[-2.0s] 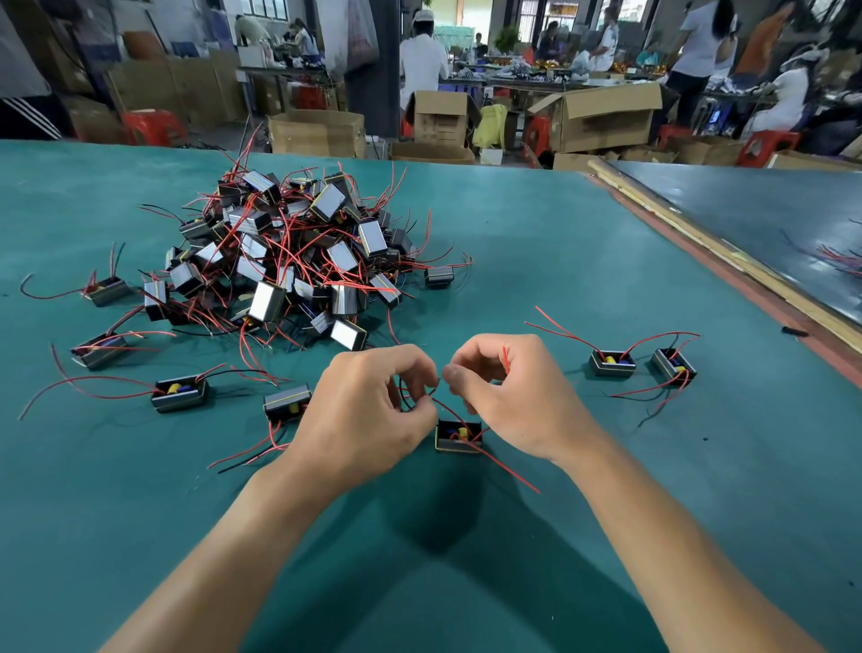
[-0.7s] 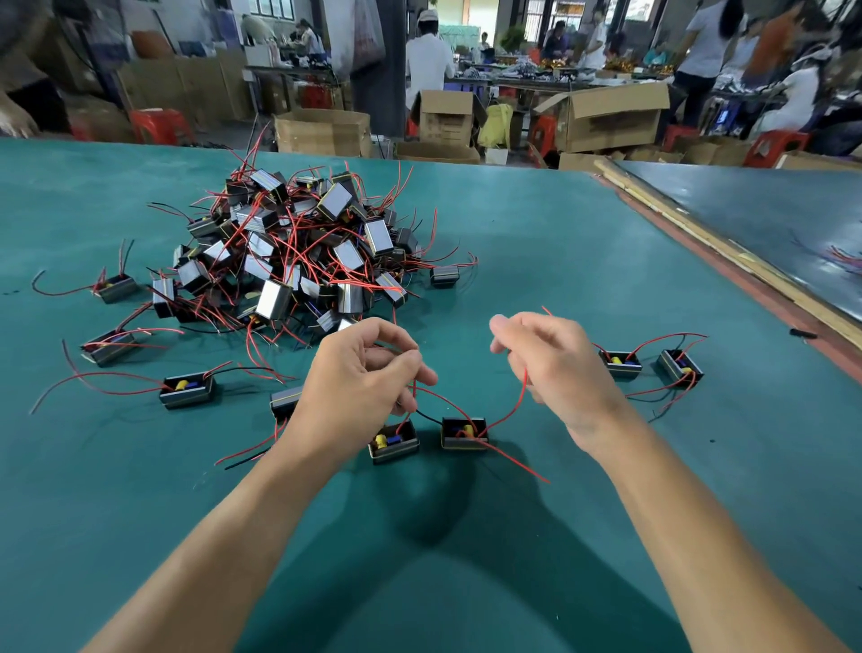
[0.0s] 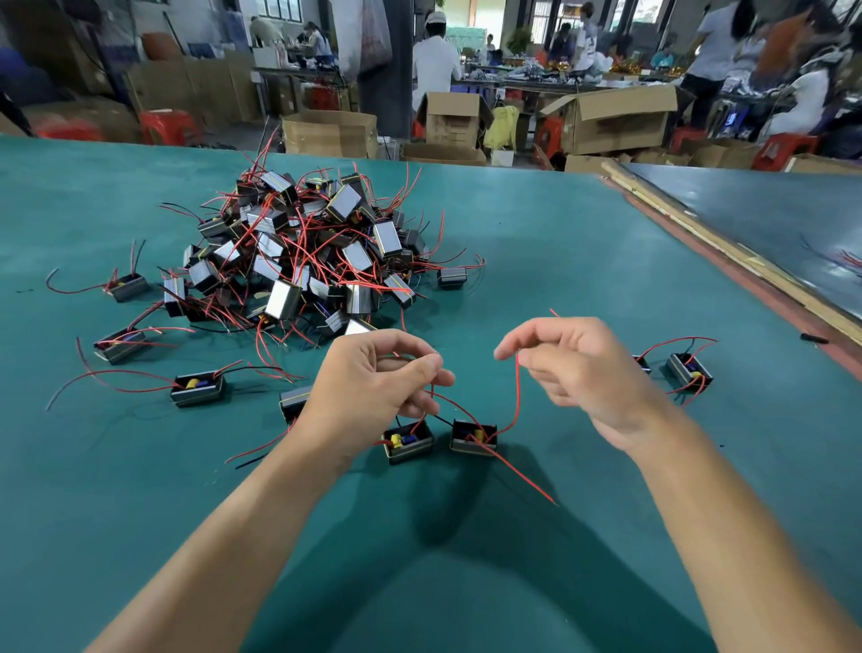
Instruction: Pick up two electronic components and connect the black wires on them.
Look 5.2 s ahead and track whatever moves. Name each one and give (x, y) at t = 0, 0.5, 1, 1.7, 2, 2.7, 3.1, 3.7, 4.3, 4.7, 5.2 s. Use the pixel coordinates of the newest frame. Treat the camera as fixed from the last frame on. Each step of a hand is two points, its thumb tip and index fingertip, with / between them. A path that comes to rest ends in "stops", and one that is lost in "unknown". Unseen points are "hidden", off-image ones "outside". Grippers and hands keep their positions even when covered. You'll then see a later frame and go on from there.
black component with red and black wires: (407, 442) (409, 441) (410, 443) (416, 443) (416, 443) (423, 448) stops
left hand: (433, 359)/(433, 365) (444, 371)/(460, 371) (444, 377)/(461, 377) (467, 381)/(470, 375) (450, 384)/(468, 372) (458, 386)/(472, 399) (458, 390)/(473, 406) (460, 391)/(473, 406) (455, 379)/(464, 405) (453, 372)/(458, 395) (456, 382)/(450, 388)
right hand: (510, 357)/(499, 363) (447, 377)/(457, 397) (442, 385)/(471, 387) (467, 368)/(461, 377) (464, 365)/(469, 378) (467, 367)/(464, 385) (470, 380)/(467, 385) (478, 385)/(475, 394) (471, 368)/(469, 394) (471, 375)/(461, 387) (471, 379)/(468, 392)

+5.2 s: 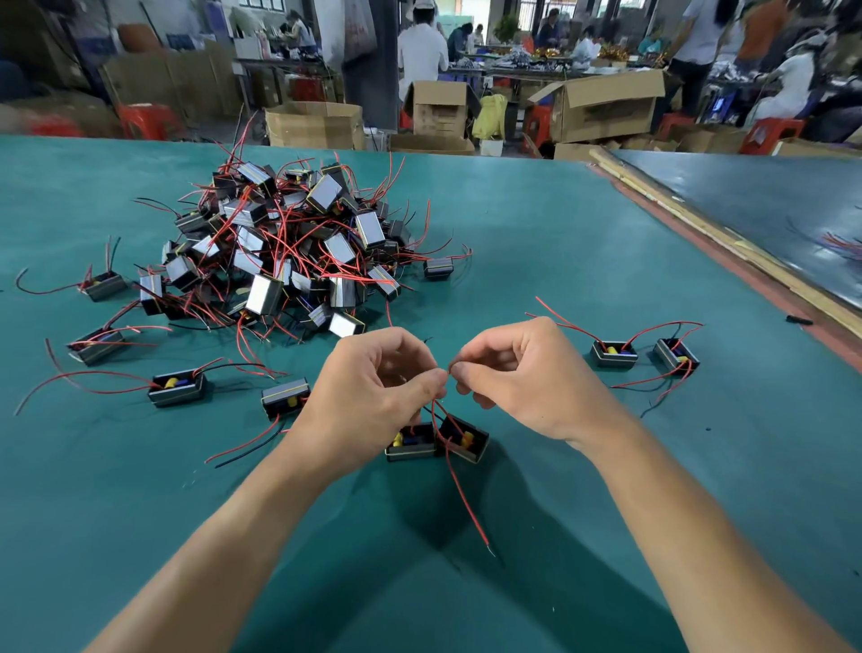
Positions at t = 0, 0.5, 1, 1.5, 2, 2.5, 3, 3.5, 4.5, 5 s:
left hand: (440, 373)/(433, 379) (437, 372)/(444, 385) (433, 364)/(443, 375) (432, 363)/(441, 374) (434, 361)/(441, 386) (442, 370)/(448, 392) (437, 373)/(439, 383) (449, 385)/(451, 398) (447, 381)/(453, 393) (445, 372)/(448, 391)
right hand: (455, 370)/(452, 383) (450, 368)/(451, 373) (443, 362)/(443, 368) (447, 364)/(453, 375) (448, 369)/(451, 377) (447, 366)/(452, 372) (444, 361)/(447, 381) (455, 373)/(452, 390) (452, 372)/(457, 391) (455, 363)/(453, 378)

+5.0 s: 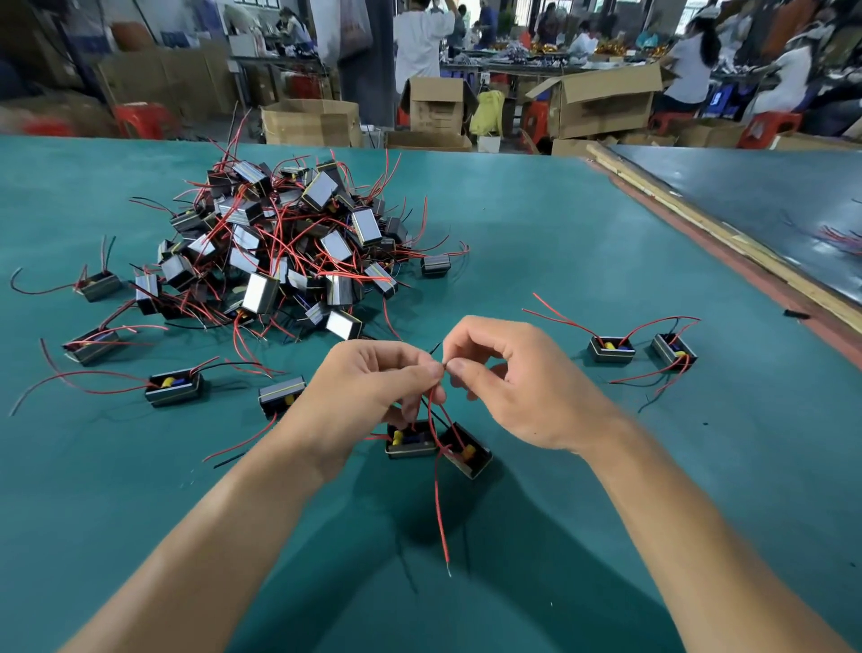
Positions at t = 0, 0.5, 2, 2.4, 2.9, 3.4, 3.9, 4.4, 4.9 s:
black component with red and black wires: (411, 439) (397, 439) (597, 350) stops
black component with red and black wires: (465, 451) (463, 447) (643, 395) stops
black component with red and black wires: (282, 396) (282, 396) (352, 408) (364, 402) (364, 402) (364, 402) (380, 415) (442, 385) (469, 391)
black component with red and black wires: (343, 324) (343, 324) (343, 324) (343, 324) (343, 324) (342, 329) (340, 338) (355, 362) (368, 387)
left hand: (441, 369)/(445, 388) (424, 350)/(429, 363) (356, 365)/(355, 347) (399, 371)/(361, 323) (378, 346)/(366, 306) (365, 353)/(357, 325) (349, 354)/(342, 332) (376, 371)/(347, 382) (412, 402)/(370, 362)
right hand: (452, 360)/(449, 375) (435, 373)/(448, 348) (468, 332)/(472, 286) (517, 339)/(529, 325) (396, 443)/(394, 434) (415, 434)/(402, 411) (446, 410)/(414, 405) (441, 371)/(454, 367) (476, 405)/(474, 391)

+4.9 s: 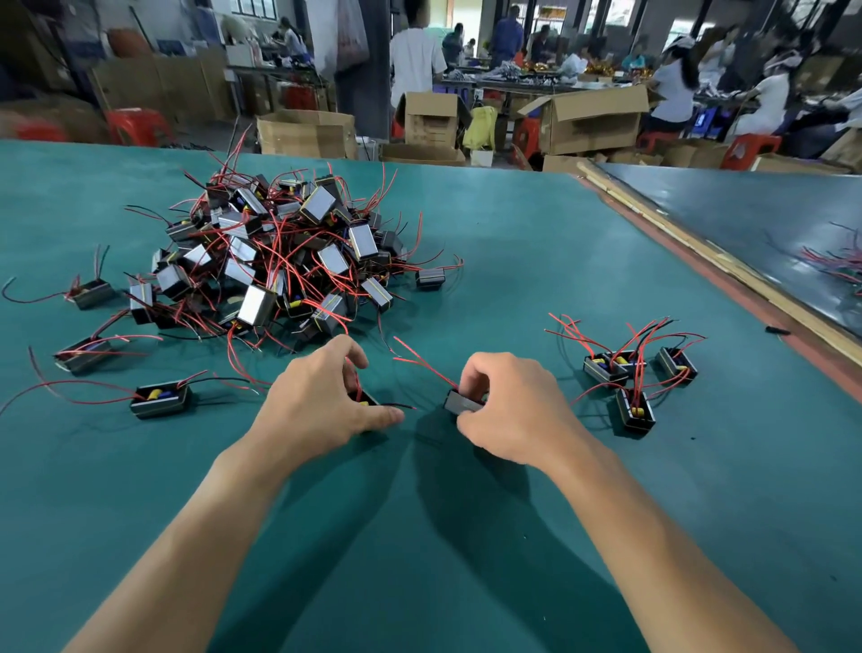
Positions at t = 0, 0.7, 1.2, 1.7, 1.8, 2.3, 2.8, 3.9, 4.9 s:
black component with red and black wires: (463, 404) (460, 428) (462, 446) (464, 440) (464, 440) (461, 446) hidden (465, 437) (473, 466)
black component with red and black wires: (365, 400) (388, 424) (376, 420) (365, 416) (380, 412) (382, 409) (376, 435) stops
left hand: (407, 414)/(366, 373) (387, 394)/(376, 379) (371, 375)/(380, 376) (363, 368)/(366, 373) (364, 368)/(363, 366) (406, 416)/(420, 401) (404, 395)/(400, 404) (385, 380)/(385, 387) (415, 409)/(390, 385)
right hand: (470, 417)/(468, 404) (462, 406)/(473, 416) (439, 424)/(449, 430) (477, 388)/(474, 399) (493, 388)/(485, 396) (472, 453)/(468, 448) (441, 437)/(463, 445) (445, 388)/(443, 401) (428, 395)/(431, 416)

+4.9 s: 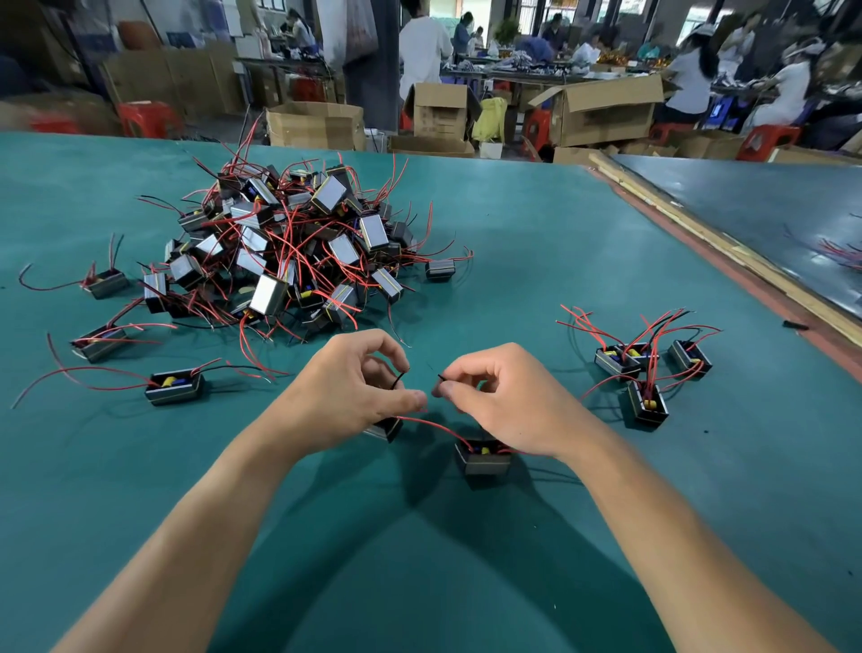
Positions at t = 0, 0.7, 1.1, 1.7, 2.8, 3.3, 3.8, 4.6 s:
black component with red and black wires: (483, 456) (477, 465) (475, 464) (476, 464) (480, 482) (478, 474) stops
black component with red and black wires: (385, 427) (390, 430) (402, 421) (406, 415) (413, 468) (428, 451) (429, 451) (419, 447)
left hand: (426, 399)/(401, 375) (417, 385)/(426, 382) (425, 378)/(435, 382) (426, 374)/(431, 383) (443, 426)/(443, 440) (446, 415)/(447, 419) (454, 415)/(452, 422) (447, 404)/(442, 419)
right hand: (439, 385)/(442, 406) (432, 392)/(433, 402) (438, 390)/(430, 399) (452, 392)/(442, 392) (436, 421)/(434, 414) (438, 387)/(440, 396) (449, 396)/(455, 407) (449, 382)/(449, 391)

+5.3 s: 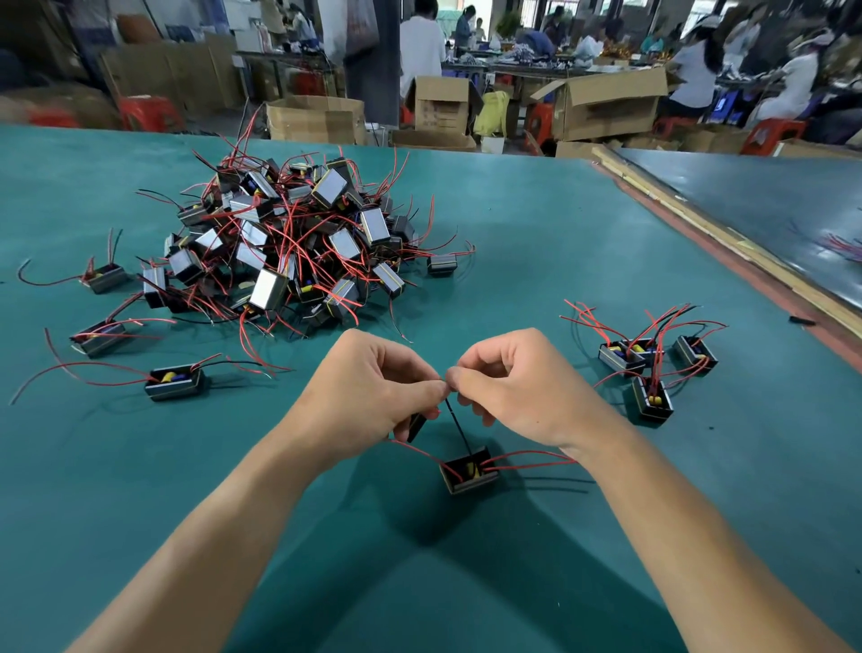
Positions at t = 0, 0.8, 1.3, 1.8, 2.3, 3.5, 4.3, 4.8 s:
black component with red and black wires: (469, 471) (467, 482) (465, 481) (467, 481) (470, 484) (469, 441) (465, 438) (456, 444)
black component with red and black wires: (412, 427) (421, 435) (414, 428) (407, 434) (420, 454) (402, 418) (417, 411) (413, 410)
left hand: (444, 385)/(441, 401) (453, 402)/(452, 410) (444, 393)/(445, 404) (440, 406)/(438, 416) (447, 421)/(442, 427) (411, 366)/(409, 352) (432, 373)/(424, 386) (427, 374)/(425, 383)
right hand: (447, 374)/(451, 398) (442, 376)/(453, 397) (448, 389)/(456, 401) (443, 386)/(449, 399) (440, 392)/(443, 400) (449, 401)/(460, 413) (443, 377)/(454, 382) (440, 392)/(441, 386)

